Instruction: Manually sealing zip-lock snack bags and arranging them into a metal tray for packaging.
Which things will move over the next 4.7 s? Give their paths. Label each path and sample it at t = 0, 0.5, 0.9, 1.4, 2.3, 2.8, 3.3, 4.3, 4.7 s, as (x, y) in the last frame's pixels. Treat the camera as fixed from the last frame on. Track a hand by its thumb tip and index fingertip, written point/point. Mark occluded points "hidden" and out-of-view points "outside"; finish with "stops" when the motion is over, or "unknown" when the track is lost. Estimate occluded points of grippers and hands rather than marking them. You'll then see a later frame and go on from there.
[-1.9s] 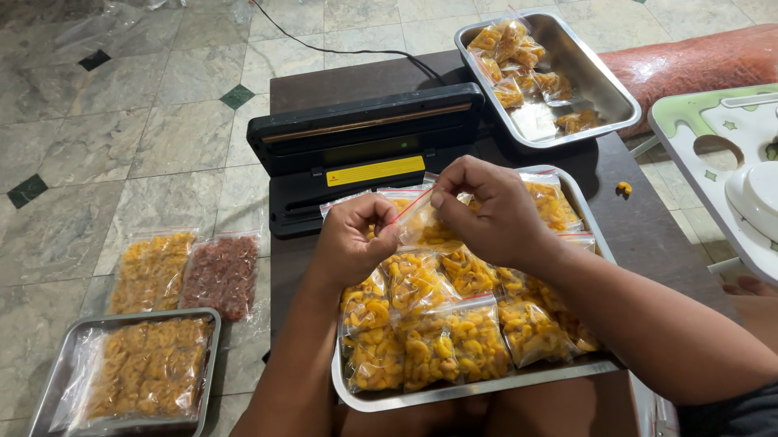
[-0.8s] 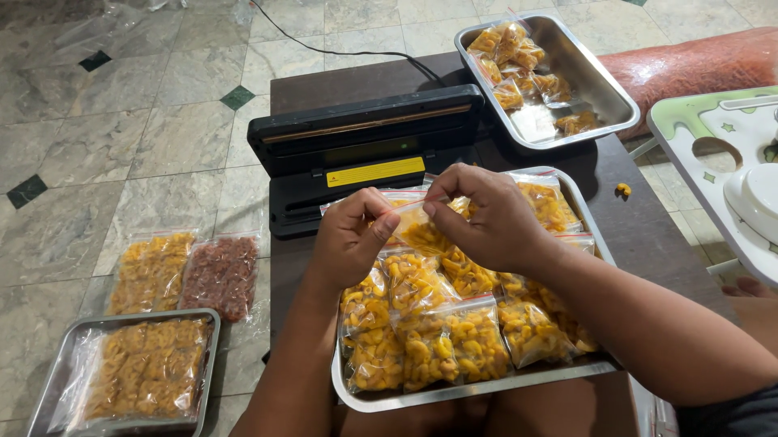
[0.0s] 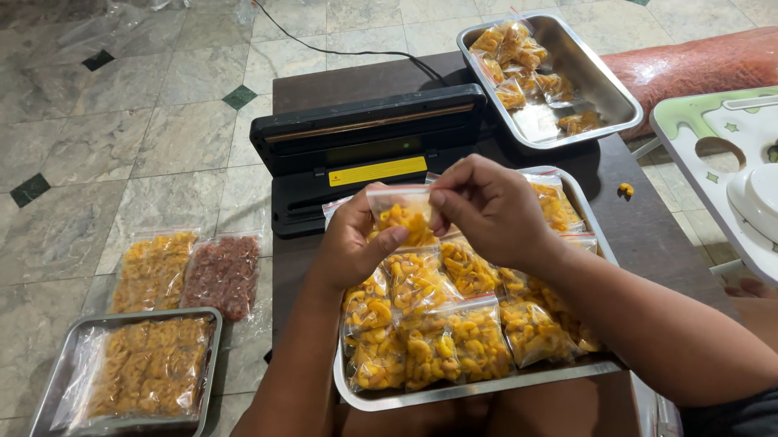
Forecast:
small zip-lock bag of yellow snacks: (404, 218) (397, 201) (410, 215) (396, 226) (420, 195) (421, 201) (447, 190) (464, 279) (477, 274)
left hand: (415, 232)/(415, 215) (385, 220)/(385, 208) (412, 227)/(389, 176) (412, 235)/(391, 184) (409, 227)/(400, 191) (404, 219)/(383, 193) (348, 199)/(359, 188) (318, 198)/(356, 188) (359, 229)/(381, 241)
right hand: (436, 198)/(433, 196) (453, 179)/(450, 175) (412, 236)/(414, 169) (440, 235)/(409, 168) (436, 205)/(439, 164) (431, 219)/(428, 191) (465, 208)/(460, 179) (459, 304)/(464, 286) (535, 111)/(530, 87)

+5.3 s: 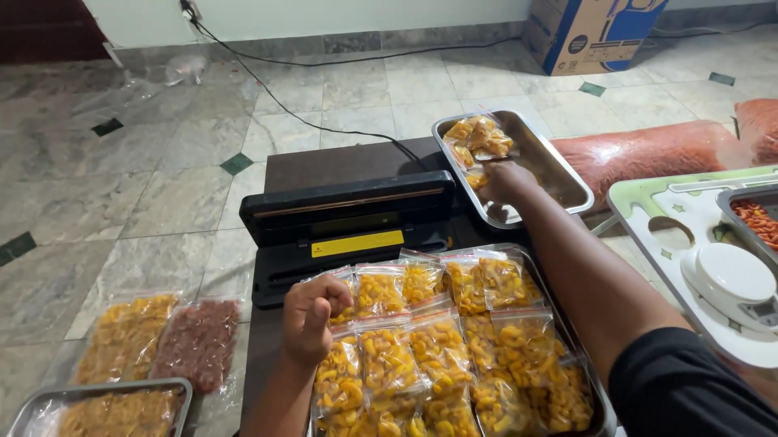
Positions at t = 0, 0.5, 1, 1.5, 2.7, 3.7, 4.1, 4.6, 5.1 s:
small zip-lock bag of yellow snacks: (479, 181) (479, 135) (407, 285) (400, 314) (406, 300) (395, 246) (381, 255) (397, 271) (395, 283)
left hand: (321, 303)/(351, 312) (350, 301)/(364, 299) (396, 280)/(387, 284) (401, 291)/(402, 298) (399, 283)/(396, 290) (383, 283)/(383, 237) (380, 273)/(355, 230) (391, 289)/(387, 257) (397, 302)/(390, 254)
right hand: (478, 196)/(485, 183) (473, 163)/(485, 164) (414, 309)/(442, 300) (413, 309)/(404, 285) (411, 276)/(411, 274) (436, 245)/(431, 244) (440, 253)/(427, 225) (415, 282)/(417, 262) (409, 290)/(419, 250)

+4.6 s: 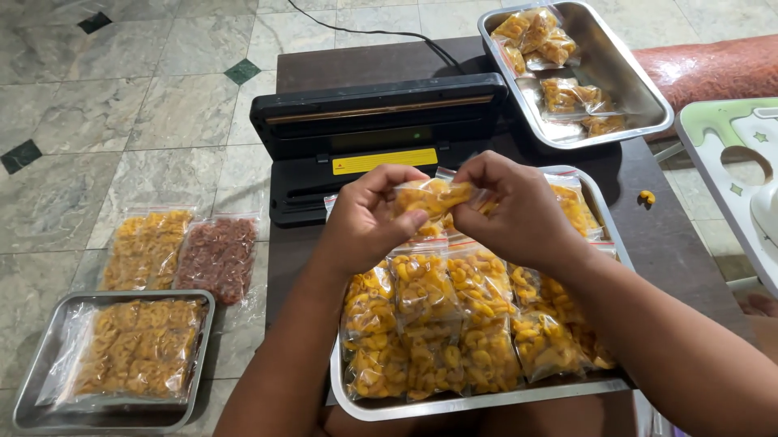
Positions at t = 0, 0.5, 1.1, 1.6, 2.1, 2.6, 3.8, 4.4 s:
small zip-lock bag of yellow snacks: (433, 198) (431, 211) (423, 210) (440, 196) (461, 207) (505, 210) (529, 215) hidden
small zip-lock bag of yellow snacks: (590, 97) (590, 97) (590, 97) (590, 97) (590, 97) (590, 97) (589, 100) (451, 200)
left hand: (425, 218)/(422, 180) (434, 233)/(425, 177) (426, 218)/(408, 156) (434, 226)/(423, 208) (428, 218)/(434, 188) (421, 211)/(411, 157) (416, 217)/(413, 187) (440, 244)/(430, 180)
right hand: (453, 211)/(458, 188) (446, 221)/(462, 173) (438, 246)/(432, 181) (444, 227)/(449, 179) (473, 224)/(479, 195) (526, 208)/(517, 203) (578, 118)/(584, 95) (483, 195)/(478, 180)

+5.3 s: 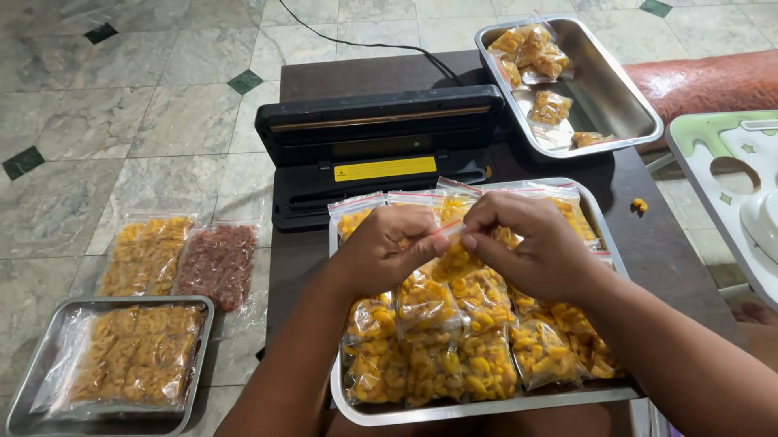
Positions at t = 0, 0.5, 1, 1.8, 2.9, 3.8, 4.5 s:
small zip-lock bag of yellow snacks: (453, 251) (450, 256) (467, 227) (438, 193) (427, 203) (444, 219) (441, 232)
left hand: (448, 242)/(430, 258) (455, 245)/(452, 244) (429, 219)/(430, 228) (445, 239)/(436, 216) (422, 216)/(420, 172) (435, 229)/(428, 191) (438, 235)/(427, 224)
right hand: (461, 243)/(462, 239) (455, 241)/(463, 245) (493, 201)/(497, 205) (462, 159)/(464, 154) (437, 229)/(441, 165) (443, 239)/(455, 209) (437, 252)/(439, 212)

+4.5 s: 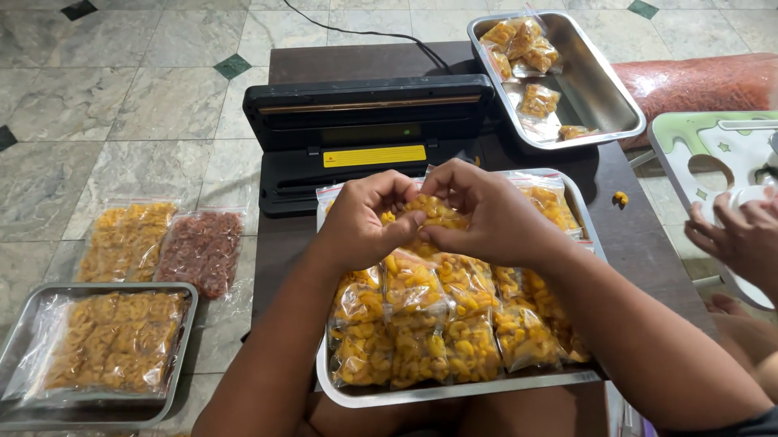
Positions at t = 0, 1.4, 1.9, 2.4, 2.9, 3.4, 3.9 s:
small zip-lock bag of yellow snacks: (430, 216) (514, 277) stops
small zip-lock bag of yellow snacks: (539, 101) (539, 101) (539, 96) (400, 188) (417, 197) (406, 202) (419, 213)
left hand: (427, 218)/(416, 208) (394, 182)/(404, 209) (396, 185)/(389, 215) (429, 211)/(412, 145) (428, 211)/(426, 175) (406, 191)/(405, 196) (423, 205)/(422, 207)
right hand: (425, 236)/(428, 196) (542, 90)/(550, 62) (537, 105)/(549, 101) (441, 195)/(419, 169) (446, 185)/(447, 185) (451, 186)/(455, 189) (436, 202)/(432, 205)

